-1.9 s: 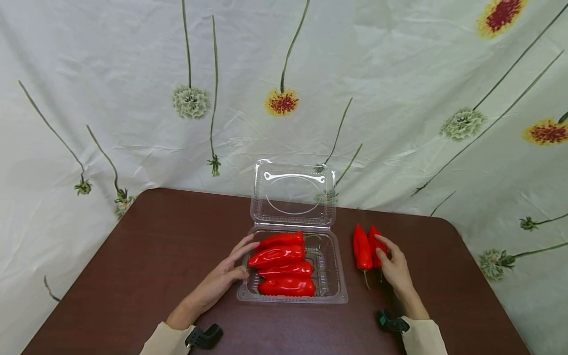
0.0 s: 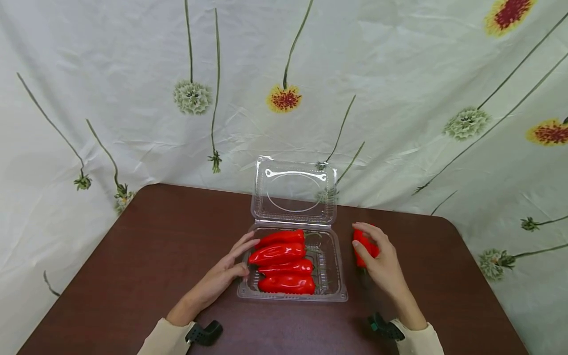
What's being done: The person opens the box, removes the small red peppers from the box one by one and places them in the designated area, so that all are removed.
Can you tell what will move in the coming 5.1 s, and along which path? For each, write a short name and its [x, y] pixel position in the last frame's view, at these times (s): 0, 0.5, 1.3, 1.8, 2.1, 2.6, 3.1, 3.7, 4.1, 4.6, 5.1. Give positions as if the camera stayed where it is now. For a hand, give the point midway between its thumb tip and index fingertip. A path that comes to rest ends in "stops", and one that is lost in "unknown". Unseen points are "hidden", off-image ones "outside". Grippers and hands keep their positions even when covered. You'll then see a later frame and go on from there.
small red pepper: [279, 253] [279, 253] [279, 253] [277, 254] [278, 257] [278, 259] [280, 261] [284, 258] [294, 253] [309, 244] [328, 237]
right hand: [342, 233] [313, 244] [273, 248] [267, 252] [268, 253] [268, 257] [270, 261] [273, 261] [282, 254] [293, 247] [313, 239]

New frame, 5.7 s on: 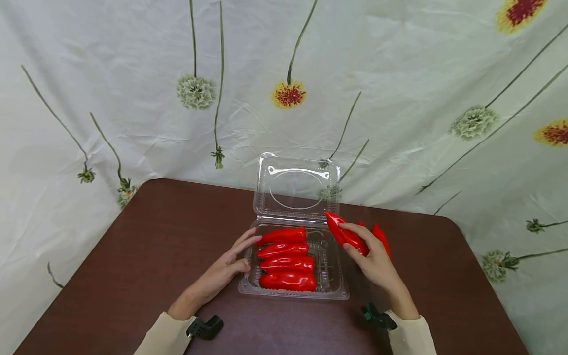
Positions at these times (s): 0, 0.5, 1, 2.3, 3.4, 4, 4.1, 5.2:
small red pepper: [346, 234] [361, 233] [382, 232] [401, 242] [396, 246] stops
right hand: [330, 236] [344, 233] [363, 230] [385, 238] [383, 240] [383, 238] [383, 238] [388, 236]

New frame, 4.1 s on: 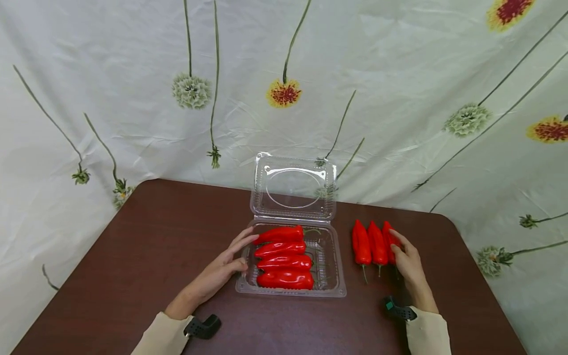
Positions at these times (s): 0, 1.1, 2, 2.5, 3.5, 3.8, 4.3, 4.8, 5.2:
right hand: [380, 236] [385, 234] [337, 234] [312, 249] [282, 271] [280, 273] stops

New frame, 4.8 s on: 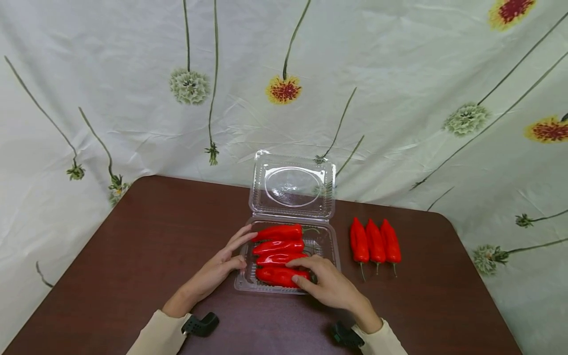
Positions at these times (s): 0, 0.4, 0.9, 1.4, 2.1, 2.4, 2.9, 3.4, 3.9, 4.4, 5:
small red pepper: [284, 276] [284, 277] [285, 277] [287, 275] [300, 253] [316, 241] [337, 233] [362, 228] [383, 226] [399, 230] [410, 234]
right hand: [279, 273] [278, 273] [279, 273] [277, 275] [287, 255] [302, 240] [318, 233] [344, 225] [366, 224] [387, 223] [396, 226]

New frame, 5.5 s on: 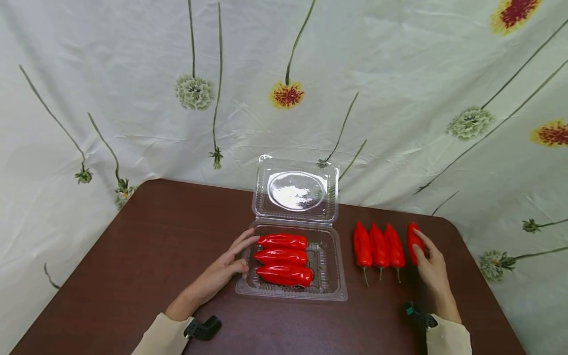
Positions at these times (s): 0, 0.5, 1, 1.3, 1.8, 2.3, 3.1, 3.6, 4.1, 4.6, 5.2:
right hand: [403, 235] [397, 239] [396, 238] [395, 238] [394, 240] [393, 241] [395, 234] [386, 229] [367, 230] [343, 237] [315, 250]

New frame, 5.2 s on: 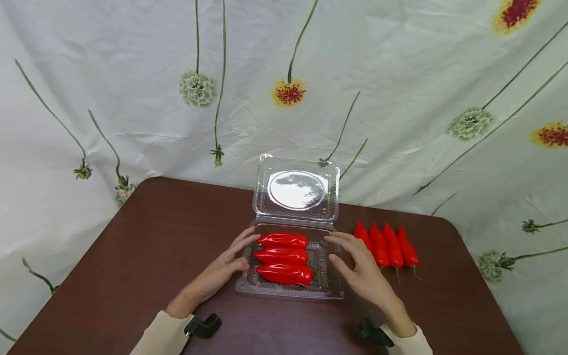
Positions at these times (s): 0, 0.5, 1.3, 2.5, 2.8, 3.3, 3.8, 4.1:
small red pepper: [286, 274] [286, 274] [284, 274] [282, 281] [283, 278] [289, 267] [299, 257] [304, 258]
right hand: [315, 248] [297, 258] [277, 269] [272, 275] [272, 273] [277, 263] [283, 255] [288, 255]

